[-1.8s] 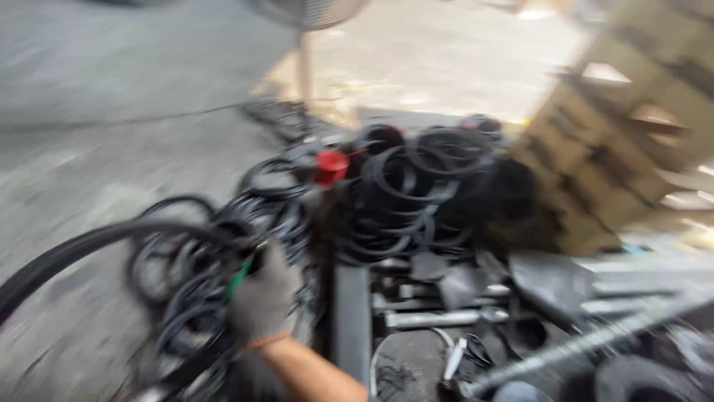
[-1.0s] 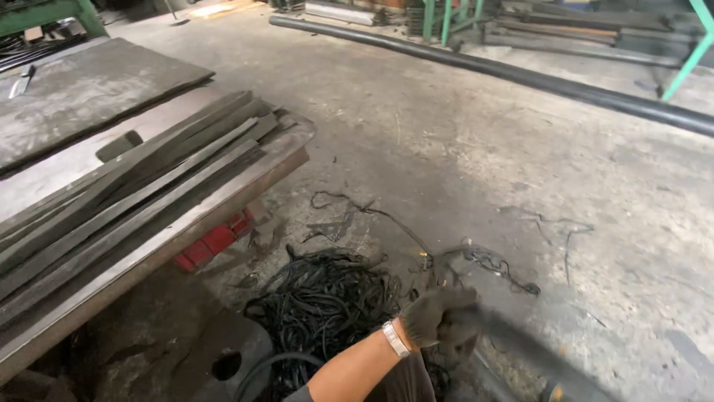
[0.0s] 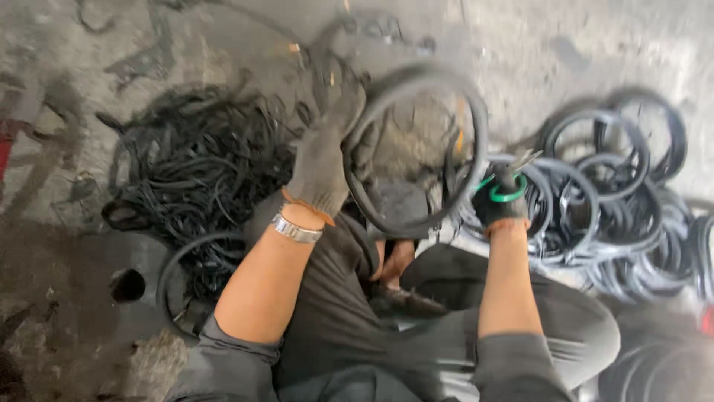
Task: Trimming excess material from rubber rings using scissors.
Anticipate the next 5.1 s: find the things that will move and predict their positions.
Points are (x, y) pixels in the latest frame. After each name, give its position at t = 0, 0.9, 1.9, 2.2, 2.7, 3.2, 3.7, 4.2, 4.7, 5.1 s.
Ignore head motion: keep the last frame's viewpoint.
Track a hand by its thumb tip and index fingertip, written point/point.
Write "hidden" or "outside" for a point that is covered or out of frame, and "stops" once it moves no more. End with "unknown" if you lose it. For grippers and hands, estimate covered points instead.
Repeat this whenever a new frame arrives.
black rubber ring: (416, 151) (425, 124) (389, 140) (379, 131) (383, 139) (392, 142) (389, 149) stops
green-handled scissors: (511, 179) hidden (458, 150) (461, 155) (429, 227) (428, 222) (425, 224) (434, 222) (421, 227) (423, 228)
left hand: (344, 105)/(365, 120) (407, 110)/(399, 145) (372, 110)/(383, 104) (365, 98)/(384, 96) (358, 105)/(387, 116) (358, 100)/(397, 113) (360, 108)/(399, 119) (359, 141)/(388, 135) (361, 116)/(395, 121) (363, 127)/(394, 128)
right hand: (488, 213)/(486, 201) (400, 197)/(410, 191) (438, 154)/(448, 162) (457, 164)/(464, 150) (428, 249)/(443, 224) (422, 244)/(447, 216) (416, 244)/(445, 221) (427, 242)/(450, 221) (411, 250)/(440, 225) (413, 249)/(443, 227)

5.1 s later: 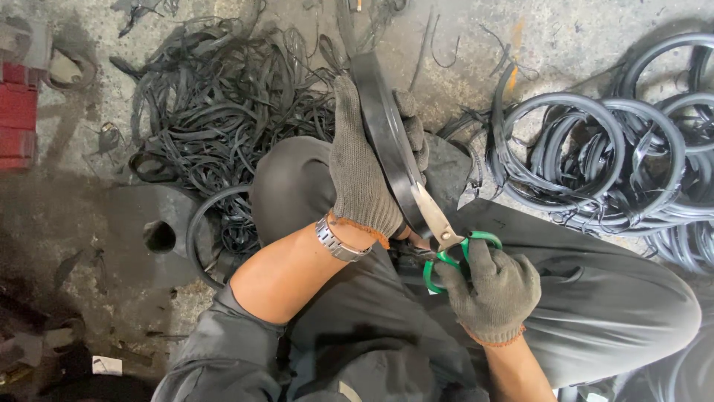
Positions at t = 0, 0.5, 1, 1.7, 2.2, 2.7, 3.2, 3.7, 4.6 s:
black rubber ring: (390, 145) (399, 142) (396, 136) (405, 139) (402, 140) (388, 126) (378, 126) (388, 132) (394, 131)
left hand: (357, 118)/(399, 115) (361, 132)/(398, 109) (369, 128)/(397, 113) (381, 137)/(411, 122) (379, 142)/(396, 116) (356, 96)/(400, 104) (342, 94)/(380, 96) (351, 90)/(401, 96) (363, 96)/(399, 97)
right hand: (436, 263)/(473, 237) (452, 263)/(482, 231) (437, 261)/(472, 237) (438, 261)/(475, 234) (437, 260)/(475, 235) (456, 259)/(477, 236) (448, 264)/(471, 240) (437, 262)/(467, 238) (456, 262)/(476, 236)

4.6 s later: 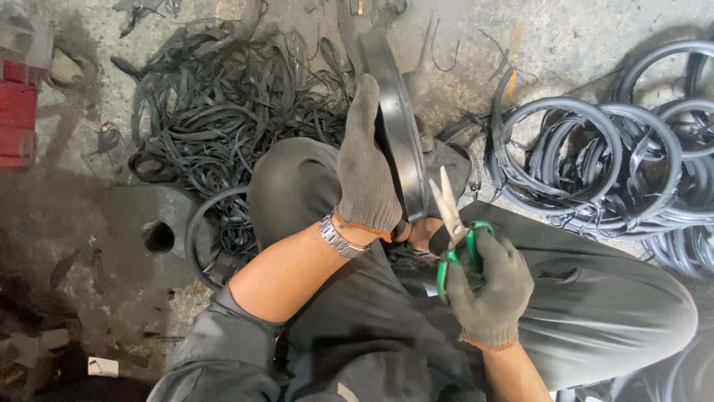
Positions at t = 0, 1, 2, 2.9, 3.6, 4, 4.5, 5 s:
black rubber ring: (395, 125) (392, 123) (393, 116) (402, 113) (398, 113) (390, 107) (402, 113) (402, 111)
green-handled scissors: (456, 229) (454, 229) (447, 228) (449, 225) (442, 229) (440, 229) (446, 225) (447, 225)
left hand: (365, 89)/(402, 91) (367, 114)/(396, 84) (373, 105)/(390, 77) (389, 105)/(429, 97) (368, 89)/(409, 91) (355, 85)/(391, 70) (378, 107)/(399, 87) (378, 115)/(404, 92)
right hand: (454, 259)/(475, 233) (449, 260)/(471, 234) (436, 252)/(469, 229) (440, 254)/(471, 229) (430, 255)/(462, 234) stops

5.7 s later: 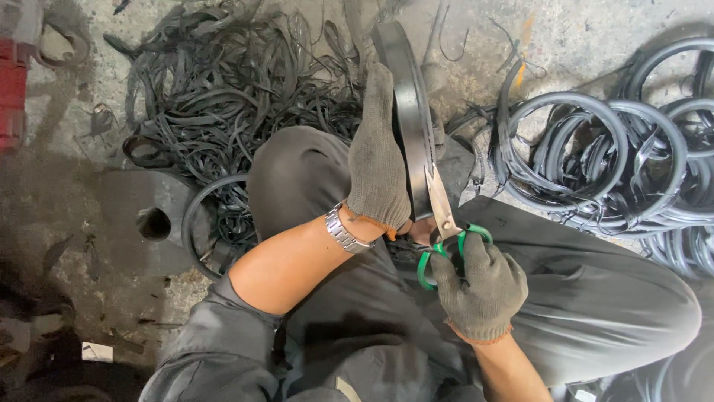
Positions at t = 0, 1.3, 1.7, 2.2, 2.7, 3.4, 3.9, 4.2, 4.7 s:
black rubber ring: (408, 121) (408, 114) (406, 113) (440, 135) (437, 155) (425, 141) (416, 129) (412, 122) (400, 109)
green-handled scissors: (447, 228) (450, 228) (454, 229) (497, 213) (470, 232) (458, 231) (459, 230) (475, 226) (456, 233)
left hand: (381, 114)/(402, 88) (393, 105)/(406, 83) (409, 128)/(411, 98) (450, 141)/(454, 167) (423, 117)/(447, 114) (408, 136)/(423, 114) (393, 135)/(409, 110) (398, 112)/(405, 86) (370, 106)/(399, 86)
right hand: (432, 254)/(467, 235) (435, 253)/(466, 237) (438, 256)/(468, 240) (489, 238)/(503, 221) (458, 263)/(486, 237) (438, 256)/(474, 240) (447, 258)/(474, 240) (469, 252)/(485, 230) (449, 261)/(474, 240)

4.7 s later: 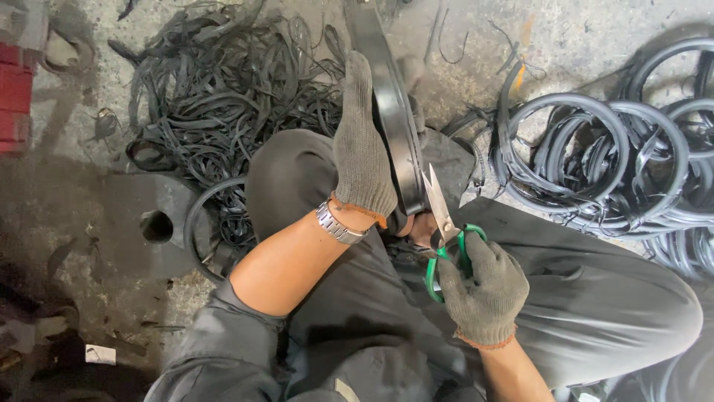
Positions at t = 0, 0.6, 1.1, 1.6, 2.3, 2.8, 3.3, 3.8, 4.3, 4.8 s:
black rubber ring: (389, 107) (394, 119) (402, 117) (407, 114) (411, 122) (414, 132) (403, 110) (390, 109) (391, 112) (402, 112)
green-handled scissors: (448, 230) (443, 230) (447, 228) (454, 224) (451, 228) (469, 222) (459, 226) (443, 230) (445, 231) (448, 227)
left hand: (359, 105)/(388, 84) (362, 91)/(379, 62) (378, 80)/(413, 93) (406, 100)/(447, 103) (392, 102)/(428, 105) (393, 100)/(422, 94) (373, 81)/(426, 93) (352, 76)/(384, 61) (360, 99)/(378, 79) (375, 85)/(412, 93)
right hand: (442, 259)/(466, 237) (433, 256)/(466, 232) (432, 253)/(466, 232) (440, 249)/(467, 235) (436, 256)/(470, 240) (464, 248)/(479, 223) (452, 255)/(468, 237) (436, 260)/(465, 235) (435, 255)/(467, 233) (438, 252)/(466, 232)

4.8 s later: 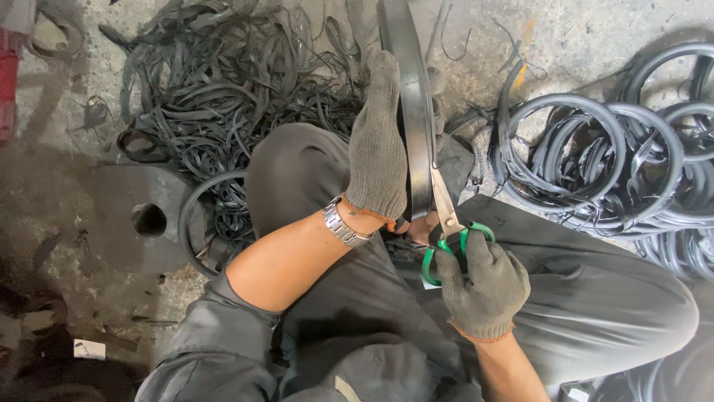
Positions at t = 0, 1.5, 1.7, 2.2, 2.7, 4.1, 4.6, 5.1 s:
black rubber ring: (411, 106) (401, 115) (402, 115) (406, 107) (406, 107) (416, 97) (431, 125) (441, 132)
green-handled scissors: (451, 224) (448, 229) (448, 227) (465, 230) (454, 228) (464, 217) (493, 208) (470, 220)
left hand: (383, 76)/(422, 87) (366, 76)/(395, 64) (368, 76)/(396, 64) (377, 88)/(382, 56) (383, 95)/(404, 77) (433, 113)/(442, 91) (439, 125)/(449, 122) (423, 98)/(465, 115)
right hand: (439, 250)/(469, 230) (436, 251)/(469, 231) (433, 251)/(468, 232) (460, 254)/(477, 234) (441, 249)/(472, 233) (449, 244)/(475, 234) (487, 236)/(502, 215) (462, 249)/(485, 224)

